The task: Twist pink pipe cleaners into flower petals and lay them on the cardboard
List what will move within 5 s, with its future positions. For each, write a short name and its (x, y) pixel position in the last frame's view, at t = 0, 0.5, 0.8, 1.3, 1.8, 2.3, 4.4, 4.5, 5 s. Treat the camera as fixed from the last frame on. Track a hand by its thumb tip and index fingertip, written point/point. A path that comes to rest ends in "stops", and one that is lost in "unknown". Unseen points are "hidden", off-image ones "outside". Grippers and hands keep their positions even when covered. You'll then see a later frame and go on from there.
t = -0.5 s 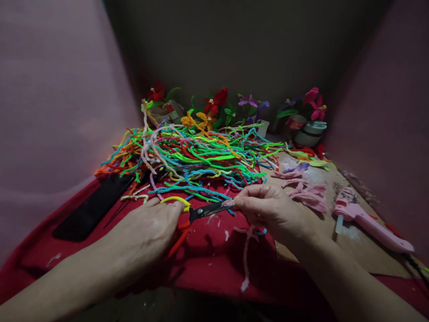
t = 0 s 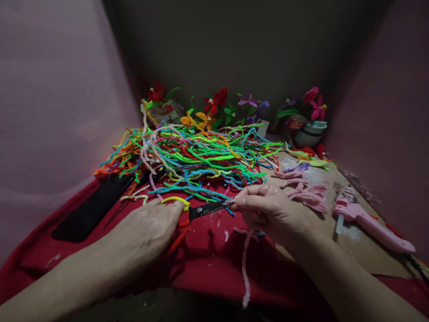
pink pipe cleaner: (249, 234) (251, 240) (250, 243) (249, 242) (250, 251) (252, 253) (258, 250) (256, 243) (244, 240)
scissors with red and yellow handles: (192, 213) (193, 216) (191, 216) (192, 217) (190, 224) (189, 228) (199, 218) (199, 210) (193, 164)
left hand: (172, 223)/(178, 224) (171, 217)/(175, 228) (169, 219)/(174, 227) (168, 228)/(177, 223) (164, 220)/(174, 230) (160, 229)/(169, 237) (176, 213)/(179, 222) (181, 213)/(183, 218) (220, 183)/(214, 180)
right hand: (236, 203)/(241, 211) (237, 209)/(244, 215) (237, 212)/(241, 217) (237, 211)/(244, 215) (239, 225)/(238, 230) (240, 228)/(241, 233) (243, 222)/(241, 227) (241, 213)/(240, 218) (231, 198)/(232, 204)

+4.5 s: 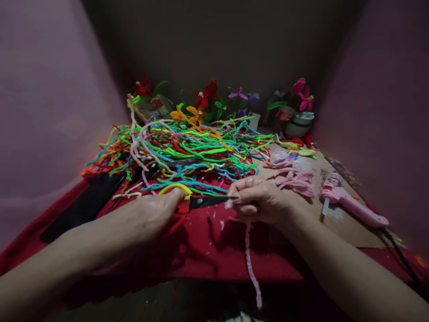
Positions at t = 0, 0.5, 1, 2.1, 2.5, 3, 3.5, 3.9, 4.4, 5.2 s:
pink pipe cleaner: (249, 227) (237, 225) (241, 217) (243, 207) (247, 201) (250, 198) (255, 189) stops
scissors with red and yellow handles: (193, 202) (186, 156) (201, 152) (206, 164) (206, 167) (215, 181) stops
left hand: (175, 206)/(178, 212) (212, 173)/(206, 172) (221, 168)/(203, 163) (218, 180)/(210, 180) (205, 181)/(198, 178) (208, 189)/(202, 189) (206, 189)/(205, 190) (206, 189)/(205, 189) (204, 190)/(204, 190) (206, 191)/(205, 193)
right hand: (233, 201)/(233, 206) (224, 188)/(225, 194) (222, 182)/(228, 187) (232, 176)/(235, 181) (237, 173)/(242, 178) (241, 173)/(243, 173) (242, 168)/(240, 172) stops

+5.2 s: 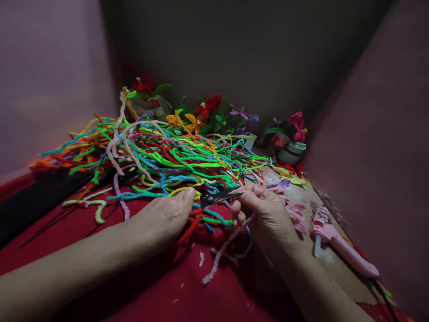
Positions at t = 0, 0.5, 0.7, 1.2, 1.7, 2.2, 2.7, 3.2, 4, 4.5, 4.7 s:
pink pipe cleaner: (247, 222) (246, 225) (246, 224) (247, 225) (244, 232) (237, 237) (236, 251) (230, 248) (225, 247) (225, 245) (244, 204)
scissors with red and yellow handles: (204, 201) (205, 203) (204, 203) (204, 203) (203, 196) (201, 188) (201, 190) (198, 184) (203, 186) (203, 187) (202, 192)
right hand: (238, 193)/(236, 198) (236, 199)/(236, 203) (236, 197)/(236, 201) (235, 197)/(236, 202) (240, 193)/(239, 197) (218, 213)/(218, 215) (215, 216)/(217, 223) (218, 212)/(218, 215) (217, 211)/(218, 217) (217, 211)/(221, 216) (226, 201)/(228, 207)

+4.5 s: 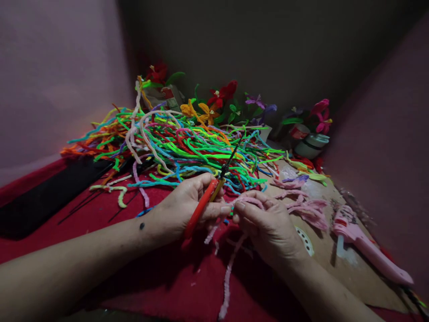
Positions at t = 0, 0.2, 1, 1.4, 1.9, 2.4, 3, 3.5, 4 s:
pink pipe cleaner: (244, 236) (263, 196) (275, 190) (275, 189) (275, 189) (274, 188) (270, 202) stops
scissors with red and yellow handles: (221, 177) (218, 182) (223, 197) (222, 200) (223, 199) (222, 199) (223, 200) (223, 201) (215, 172)
left hand: (233, 207)/(218, 202) (212, 207)/(206, 198) (208, 213)/(207, 212) (207, 213)/(208, 212) (209, 211)/(211, 214) (208, 214)/(210, 213) (212, 220)/(209, 215) (209, 212)/(211, 215) (222, 199)/(213, 195)
right hand: (235, 202)/(238, 207) (244, 192)/(245, 198) (255, 187)/(255, 186) (255, 185)/(256, 190) (255, 185)/(257, 190) (259, 182)/(259, 184) (265, 180)/(261, 186) (258, 183)/(260, 190) (257, 185)/(257, 193)

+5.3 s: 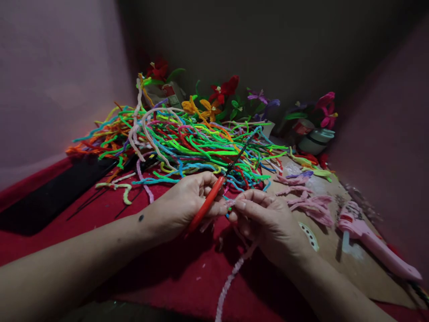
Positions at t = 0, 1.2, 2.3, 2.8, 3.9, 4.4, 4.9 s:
pink pipe cleaner: (253, 243) (268, 224) (265, 226) (260, 236) (273, 261) (261, 243) (251, 230)
scissors with red and yellow handles: (225, 174) (226, 197) (224, 189) (227, 174) (219, 179) (195, 179) (187, 182)
left hand: (235, 208)/(218, 199) (212, 211)/(208, 208) (212, 207)/(204, 203) (239, 210)/(223, 208) (216, 219)/(202, 214) (188, 198)/(183, 194) (236, 238)/(251, 206)
right hand: (236, 202)/(236, 209) (256, 184)/(257, 192) (259, 182)/(260, 189) (244, 196)/(242, 198) (237, 224)/(242, 232) (253, 192)/(248, 194) (262, 179)/(261, 185)

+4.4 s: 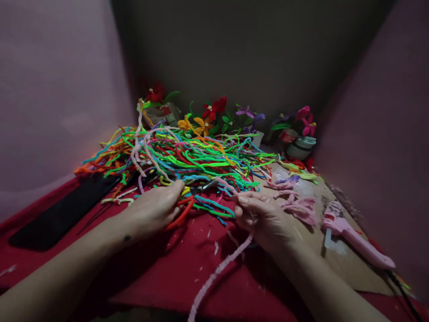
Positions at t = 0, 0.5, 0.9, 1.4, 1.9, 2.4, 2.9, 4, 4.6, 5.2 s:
pink pipe cleaner: (247, 242) (240, 232) (239, 218) (242, 192) (235, 193) (223, 182) (221, 183) (226, 185) stops
scissors with red and yellow handles: (190, 191) (181, 195) stops
left hand: (185, 208)/(181, 205) (223, 238)/(235, 211) (222, 188)/(228, 194) (242, 173)/(245, 177) (222, 165)/(221, 166) (213, 158)/(214, 162) (218, 158)/(216, 161) (231, 186)/(228, 190) (230, 186)/(222, 193) (235, 194)/(228, 200)
right hand: (239, 199)/(236, 201) (247, 187)/(248, 193) (255, 184)/(258, 190) (243, 197)/(243, 202) (246, 190)/(242, 207) (235, 196)/(229, 193) (229, 203)/(228, 212) (233, 202)/(229, 206) stops

